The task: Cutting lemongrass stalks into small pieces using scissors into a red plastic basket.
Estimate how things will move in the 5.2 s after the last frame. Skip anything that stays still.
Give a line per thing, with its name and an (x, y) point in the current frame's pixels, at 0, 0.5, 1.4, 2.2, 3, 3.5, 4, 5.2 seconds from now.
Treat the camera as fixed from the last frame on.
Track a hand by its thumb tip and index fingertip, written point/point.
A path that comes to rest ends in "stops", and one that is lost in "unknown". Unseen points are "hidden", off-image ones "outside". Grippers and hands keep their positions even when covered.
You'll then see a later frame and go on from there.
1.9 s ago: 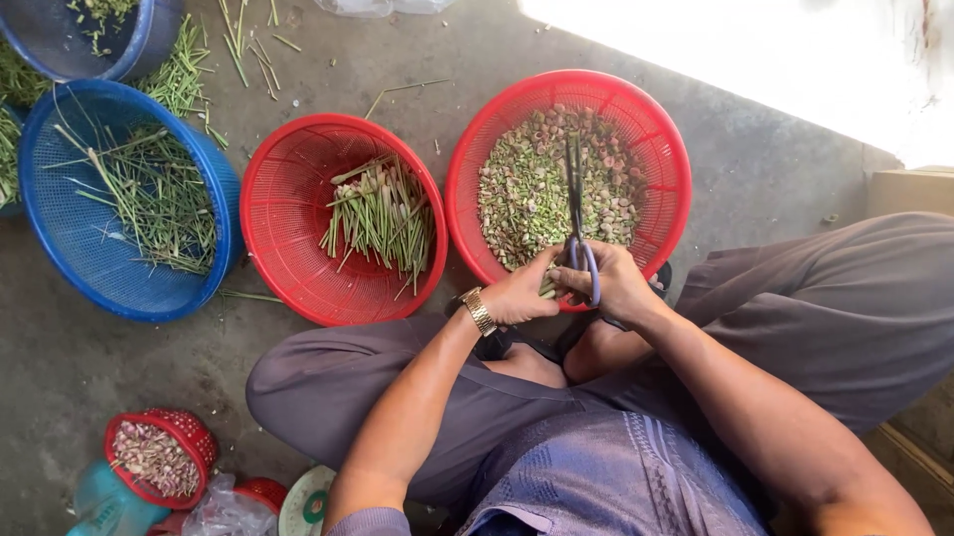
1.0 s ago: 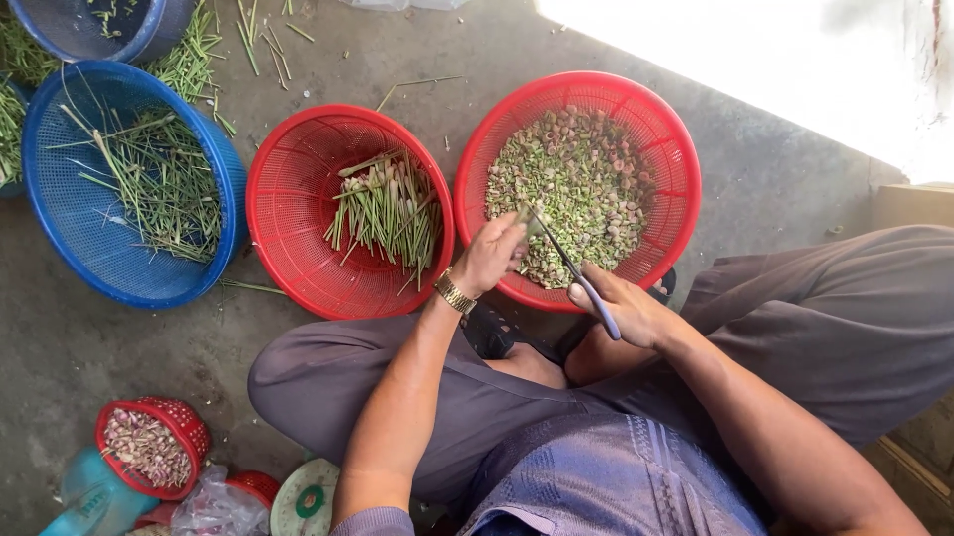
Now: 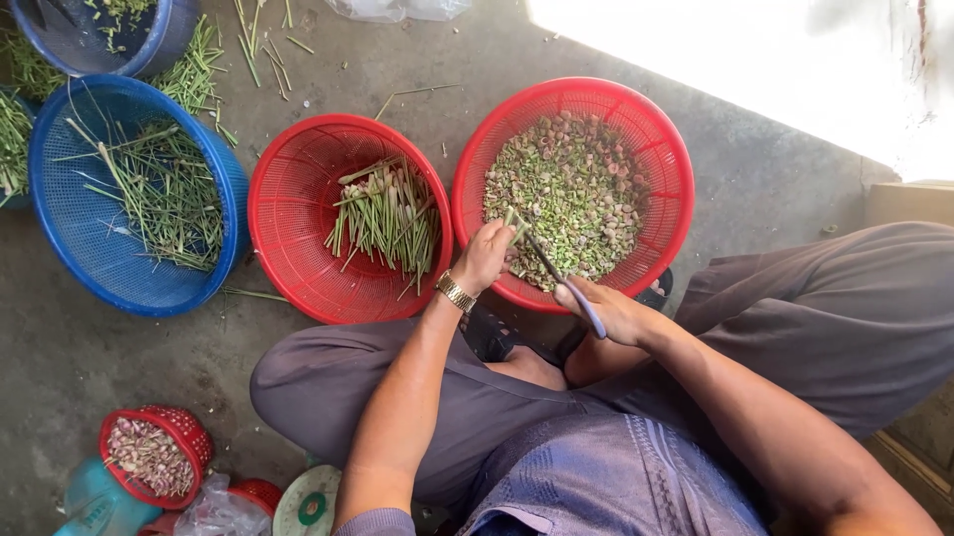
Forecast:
purple-handled scissors: (562, 281) (563, 288) (606, 225) (569, 270) (557, 274) (560, 285) (551, 281) (602, 218)
small bunch of lemongrass stalks: (511, 225) (526, 253) (558, 269) (525, 230) (514, 227) (524, 247) (523, 251) (558, 258)
left hand: (515, 226)/(516, 242) (531, 255)/(524, 270) (555, 269)/(557, 279) (526, 236)/(533, 242) (518, 231)/(519, 244) (525, 253)/(519, 270) (528, 254)/(526, 271) (556, 265)/(556, 255)
right hand: (556, 293)/(567, 309) (562, 311)/(583, 321) (567, 262)/(577, 257) (558, 286)/(570, 288) (556, 286)/(569, 304) (558, 308)/(578, 319) (542, 303)/(565, 300) (566, 258)/(574, 255)

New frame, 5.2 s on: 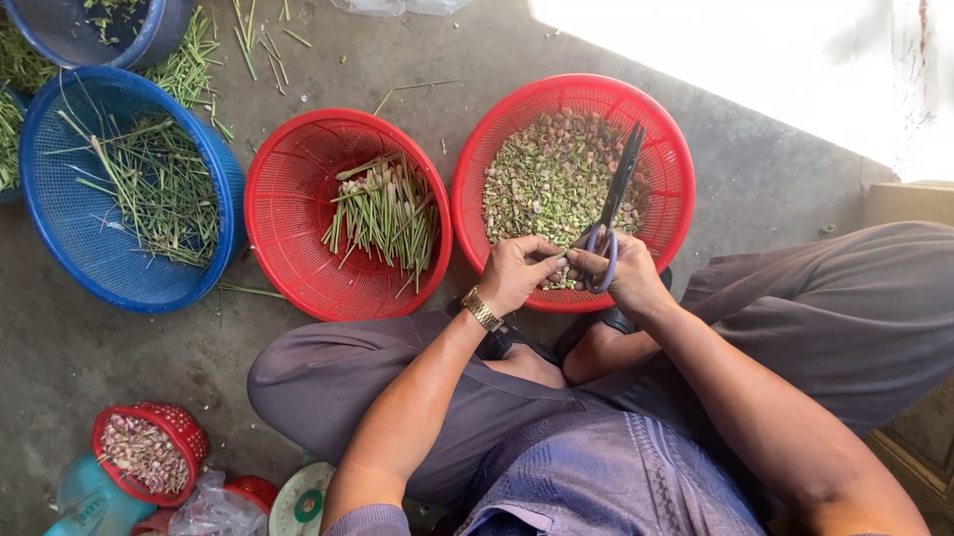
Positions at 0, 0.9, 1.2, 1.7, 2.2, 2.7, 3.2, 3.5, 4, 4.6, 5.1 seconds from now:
purple-handled scissors: (608, 217) (558, 267) (559, 275) (557, 269) (560, 270) (566, 274) (570, 281) (569, 264) (571, 272) (562, 279) (549, 269)
small bunch of lemongrass stalks: (562, 256) (530, 235) (520, 226) (533, 230) (519, 222) (538, 238) (532, 238) (540, 239) (530, 232) stops
left hand: (560, 263)/(560, 254) (533, 235)/(531, 235) (520, 227)/(521, 225) (533, 235)/(534, 227) (517, 227)/(516, 221) (540, 242)/(537, 234) (529, 241)/(528, 238) (541, 248)/(543, 241) (528, 242)/(529, 234) (527, 249)/(531, 238) (526, 240)/(523, 234)
right hand: (571, 257)/(579, 254) (551, 300)/(566, 317) (551, 299)/(575, 317) (541, 287)/(559, 301) (552, 295)/(569, 314) (548, 298)/(572, 319) (580, 290)/(572, 313) (575, 281)/(577, 310) (582, 284)/(575, 309) (559, 300)/(575, 323) (543, 299)/(562, 316)

